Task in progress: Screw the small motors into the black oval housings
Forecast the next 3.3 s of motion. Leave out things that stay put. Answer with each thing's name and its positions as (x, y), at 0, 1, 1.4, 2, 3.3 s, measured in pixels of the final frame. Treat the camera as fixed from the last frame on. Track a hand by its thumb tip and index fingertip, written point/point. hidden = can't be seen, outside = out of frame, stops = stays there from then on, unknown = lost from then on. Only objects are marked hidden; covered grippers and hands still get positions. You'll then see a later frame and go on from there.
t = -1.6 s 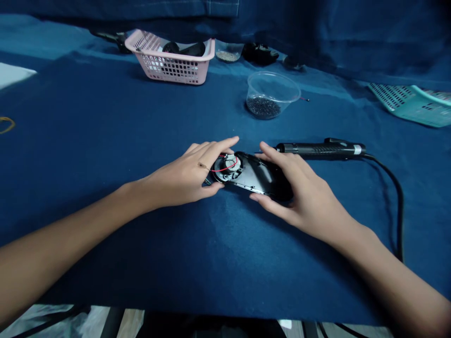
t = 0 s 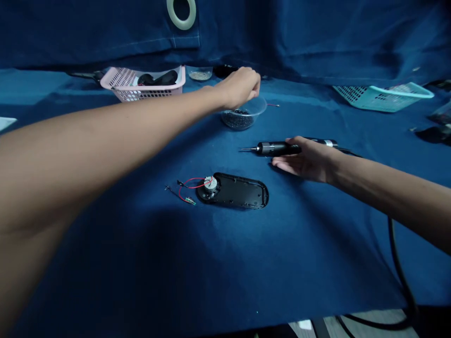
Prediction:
black electric screwdriver: (296, 147) (410, 132) (444, 156) (414, 176) hidden
small black screw: hidden (206, 112) (228, 199) (227, 218) (226, 219)
left hand: (257, 91)/(256, 91) (204, 112)/(206, 116) (220, 188)/(222, 182) (225, 219)/(230, 211) (225, 215)/(228, 208)
right hand: (289, 141)/(280, 150) (400, 120)/(387, 127) (435, 127)/(398, 138) (393, 145)/(374, 157) (447, 166)/(398, 171)

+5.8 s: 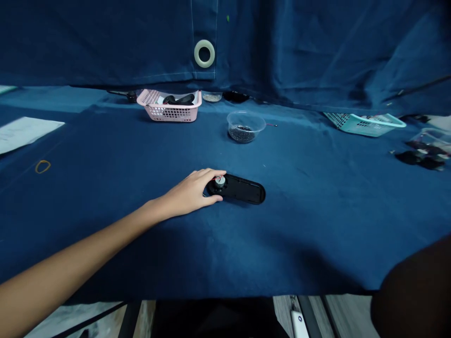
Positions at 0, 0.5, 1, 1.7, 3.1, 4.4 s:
black oval housing: (237, 189) (246, 201) (245, 203) (246, 203) (240, 214) (231, 194)
small motor with wires: (220, 181) (228, 198) (229, 199) (228, 199) (221, 196) hidden
black electric screwdriver: hidden (329, 104) (280, 134) (303, 137) (275, 165) (275, 165)
left hand: (225, 199)/(229, 173) (236, 218)/(238, 188) (235, 219)/(237, 189) (231, 219)/(234, 187) (222, 204)/(221, 187) (224, 189)/(223, 185)

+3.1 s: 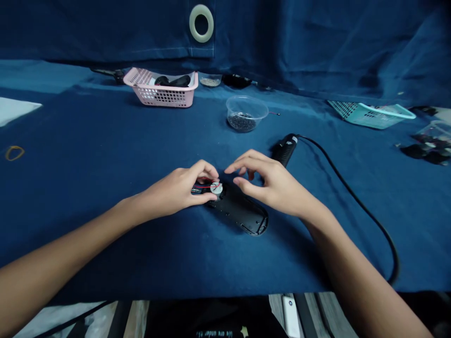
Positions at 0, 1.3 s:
black oval housing: (237, 208) (227, 187)
left hand: (217, 198)/(217, 179) (220, 181)/(219, 176)
right hand: (233, 182)/(225, 176) (218, 179)/(223, 181)

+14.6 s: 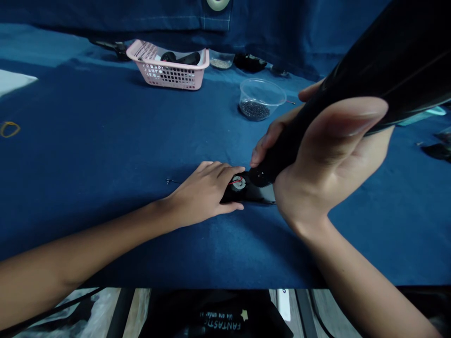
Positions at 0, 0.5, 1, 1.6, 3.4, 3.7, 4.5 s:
black oval housing: (255, 191) (255, 191) (260, 188) (268, 192) (258, 189) stops
black electric screwdriver: (345, 94) (365, 103) (379, 110) (409, 114) hidden (380, 117) (377, 118)
left hand: (241, 206)/(243, 172) (241, 206)/(244, 171) (241, 206)/(244, 174) (267, 202)/(265, 194) (244, 206)/(248, 172) stops

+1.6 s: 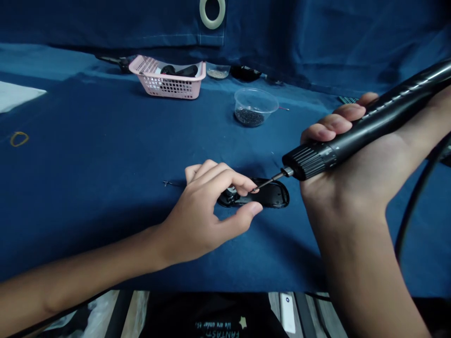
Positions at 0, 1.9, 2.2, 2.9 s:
black electric screwdriver: (373, 122) hidden (332, 127) (330, 128)
left hand: (254, 204)/(252, 196) (237, 210)/(240, 176) stops

